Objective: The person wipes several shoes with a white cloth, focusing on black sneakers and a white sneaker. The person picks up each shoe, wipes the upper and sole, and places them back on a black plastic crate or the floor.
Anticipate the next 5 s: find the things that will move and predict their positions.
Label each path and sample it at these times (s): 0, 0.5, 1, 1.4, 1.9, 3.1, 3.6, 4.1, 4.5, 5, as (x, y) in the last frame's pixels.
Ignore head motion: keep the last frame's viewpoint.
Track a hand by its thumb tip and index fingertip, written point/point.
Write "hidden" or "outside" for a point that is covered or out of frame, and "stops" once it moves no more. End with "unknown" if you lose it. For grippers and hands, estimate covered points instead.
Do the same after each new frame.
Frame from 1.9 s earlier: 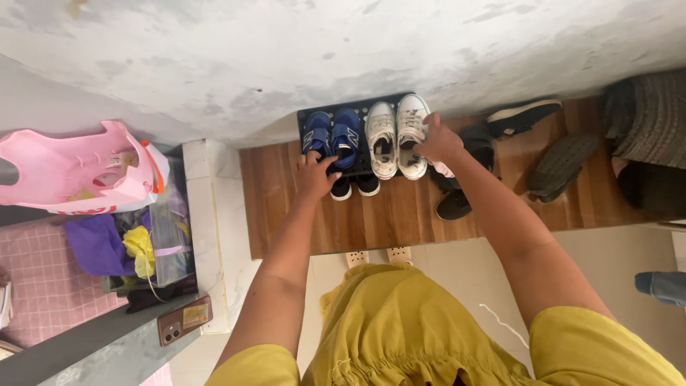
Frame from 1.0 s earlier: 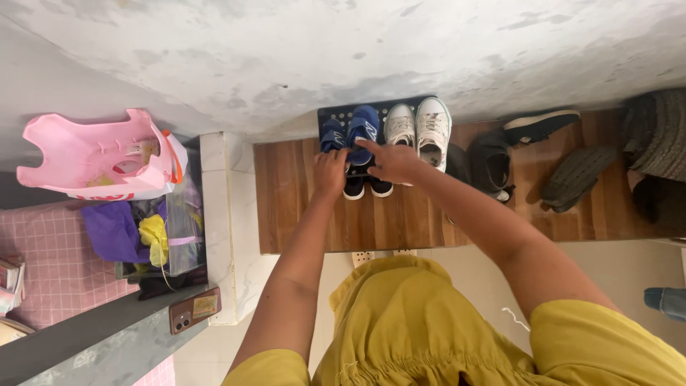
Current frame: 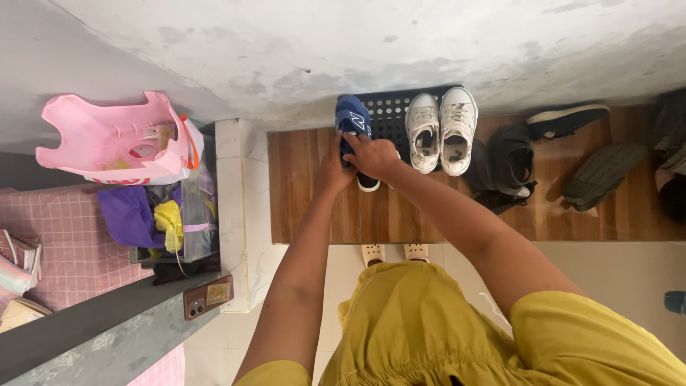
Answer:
white patterned sneaker: (423, 132) (417, 128) (392, 125) (401, 151) stops
white patterned sneaker: (458, 131) (458, 131) (458, 131) (458, 131) (449, 120) (378, 122) (385, 139) (410, 133) (434, 118) (493, 69)
small pinkish-white cloth: hidden hidden (424, 153) (447, 156) (476, 149) (408, 111) (385, 102) (426, 56) (448, 57) (501, 65)
left hand: (357, 164)/(340, 129) (366, 169)/(345, 129) (373, 173)/(361, 136) (379, 169)/(367, 134) (374, 161)/(363, 128) (374, 144)/(356, 116) (392, 156)/(367, 132) (402, 154)/(375, 134) (415, 157)/(388, 131) (430, 145)/(401, 118)
right hand: (346, 156)/(353, 139) (416, 171)/(419, 155) (390, 165)/(390, 154) (412, 133)/(419, 126) (454, 129)/(462, 133) (408, 96)/(408, 77) (385, 101)/(389, 88) (423, 40)/(439, 29) (460, 13)/outside outside

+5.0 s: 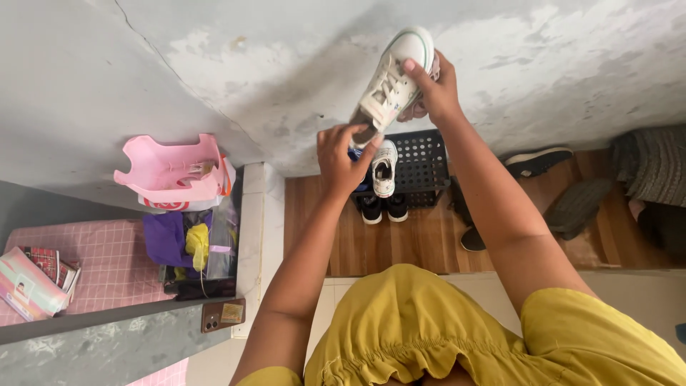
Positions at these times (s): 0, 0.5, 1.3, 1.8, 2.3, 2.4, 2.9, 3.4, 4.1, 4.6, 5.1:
white patterned sneaker: (384, 168) (384, 168) (384, 168) (386, 167) (388, 165) (398, 163) (407, 160) (361, 154) (374, 150) stops
white patterned sneaker: (392, 85) (364, 120) (375, 153) (369, 153) (367, 155) (367, 159) (372, 168) (392, 159) stops
small pinkish-white cloth: (420, 99) (407, 118) (411, 142) (397, 187) (392, 192) (406, 189) (418, 185) (357, 181) (430, 151) (479, 160) (524, 198)
left hand: (380, 142)/(363, 130) (350, 142)/(345, 146) (365, 191)/(359, 185) (380, 177)/(373, 164) (373, 180)/(370, 167) (377, 182)/(374, 169) (381, 200)/(377, 186) (362, 195)/(343, 160) (343, 173)/(339, 146) (438, 157)/(446, 138) (467, 151)/(474, 140)
right hand: (407, 62)/(410, 52) (389, 114)/(392, 92) (406, 120)/(405, 128) (381, 165)/(386, 163) (395, 202)/(389, 184) (409, 199)/(404, 183) (417, 192)/(416, 175) (356, 190)/(356, 173) (422, 142)/(424, 135) (481, 144)/(479, 144) (516, 182)/(523, 182)

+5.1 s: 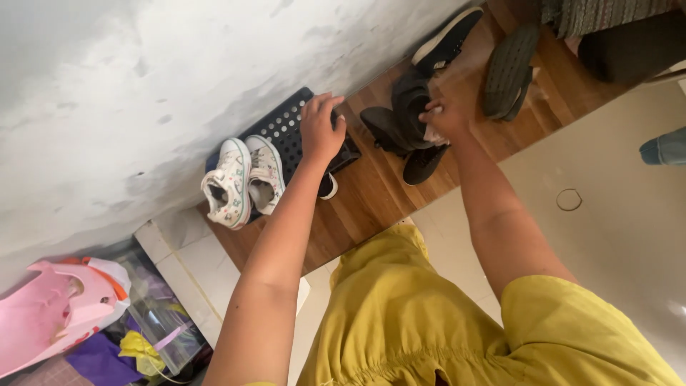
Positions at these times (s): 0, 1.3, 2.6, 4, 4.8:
small pinkish-white cloth: (435, 129) (386, 101) outside outside (41, 274)
black lace-up sneaker with white sole: (446, 41) (380, 69) (99, 83) (118, 105) (133, 85)
left hand: (340, 116)/(341, 100) (338, 104)/(327, 102) outside/(26, 256) outside/(49, 259) (12, 320)/(63, 227)
right hand: (420, 113)/(428, 107) (377, 115)/(377, 102) outside outside (43, 255)/outside

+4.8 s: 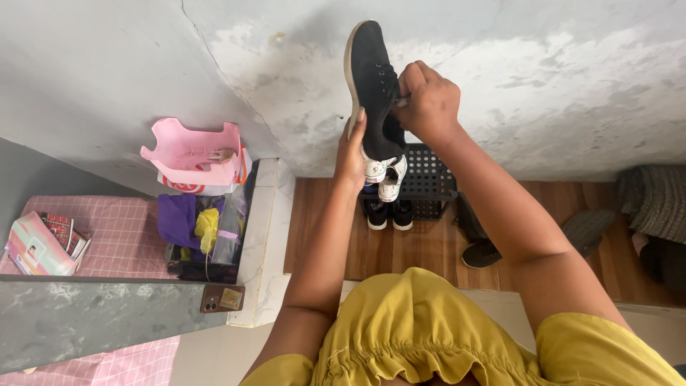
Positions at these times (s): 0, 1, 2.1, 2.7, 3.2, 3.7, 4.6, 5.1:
small pinkish-white cloth: (403, 102) (436, 105) hidden hidden (405, 123) (404, 124) (401, 126) (419, 37)
black lace-up sneaker with white sole: (373, 90) (367, 91) (391, 104) (393, 102) (385, 100) (383, 101) (383, 102) (399, 118)
left hand: (360, 114)/(366, 107) (362, 113)/(347, 100) (371, 125)/(370, 103) (365, 120)/(371, 121) (354, 110)/(362, 97) (356, 112)/(362, 111) (352, 107)/(366, 96) (367, 127)/(380, 109)
right hand: (399, 100)/(406, 90) (437, 82)/(423, 66) (386, 102)/(390, 104) (380, 103)/(384, 108) (361, 156)/(363, 152) (372, 100)/(371, 103) (360, 167)/(360, 164) (417, 25)/(423, 31)

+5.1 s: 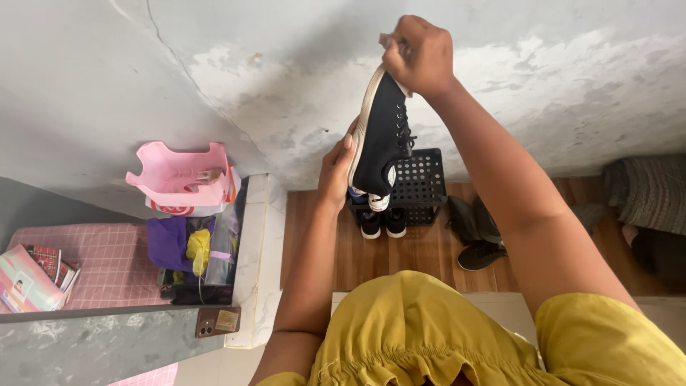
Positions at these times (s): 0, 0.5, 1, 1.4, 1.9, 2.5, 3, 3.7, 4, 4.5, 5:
small pinkish-white cloth: (394, 49) (367, 116) (380, 90) (389, 48) (413, 47) (404, 67) (405, 87) (407, 76) (419, 66) (397, 72) (399, 71)
black lace-up sneaker with white sole: (382, 127) (356, 117) (364, 118) (370, 124) (366, 111) (363, 119) (363, 117) (356, 116) (360, 118) (350, 120) (344, 124)
left hand: (351, 137)/(363, 120) (327, 141)/(352, 132) (332, 138)/(361, 129) (336, 142)/(372, 149) (358, 161)/(315, 114) (356, 142)/(329, 146) (354, 141)/(325, 144) (344, 143)/(314, 147) (351, 143)/(323, 145) (341, 143)/(309, 146) (338, 145)/(306, 147)
right hand: (391, 38)/(398, 43) (361, 110)/(366, 120) (362, 87)/(375, 97) (398, 43)/(400, 45) (399, 59)/(402, 42) (389, 92)/(382, 79) (395, 91)/(391, 70) (401, 68)/(390, 46) (400, 89)/(383, 84) (396, 89)/(376, 86) (392, 92)/(378, 58)

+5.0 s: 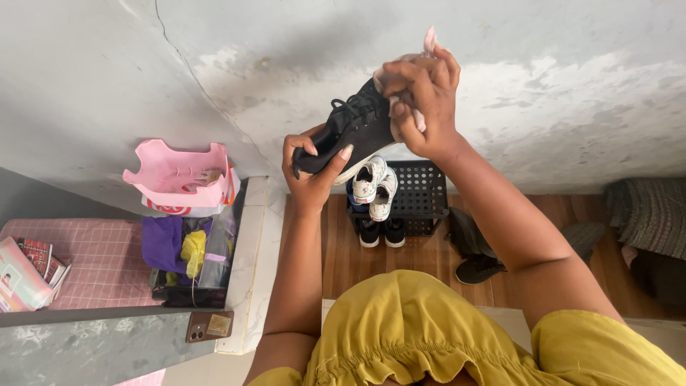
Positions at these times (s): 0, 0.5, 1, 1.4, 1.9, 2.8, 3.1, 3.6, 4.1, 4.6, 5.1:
small pinkish-white cloth: (409, 79) (414, 66) (393, 76) (398, 83) (362, 124) (383, 130) (385, 122) (349, 136) (385, 109) (370, 86) (337, 128)
black lace-up sneaker with white sole: (352, 129) (352, 131) (347, 126) (347, 121) (365, 114) (370, 111) (359, 124) (354, 115) (363, 136) (346, 128) (337, 116)
left hand: (345, 150)/(313, 150) (344, 152)/(314, 153) (335, 155)/(301, 157) (336, 145)/(303, 147) (323, 140)/(323, 144) (332, 142)/(335, 145) (328, 145)/(330, 150) (314, 144)/(323, 151) (337, 151)/(337, 154) (307, 138)/(321, 143) (296, 137)/(317, 138)
right hand: (401, 99)/(389, 65) (386, 109)/(372, 74) (403, 91)/(394, 64) (396, 83)/(386, 62) (345, 153)/(345, 146) (342, 149)/(324, 137) (388, 91)/(369, 52) (343, 144)/(351, 104) (378, 74)/(381, 39) (359, 110)/(352, 103) (326, 182)/(318, 141)

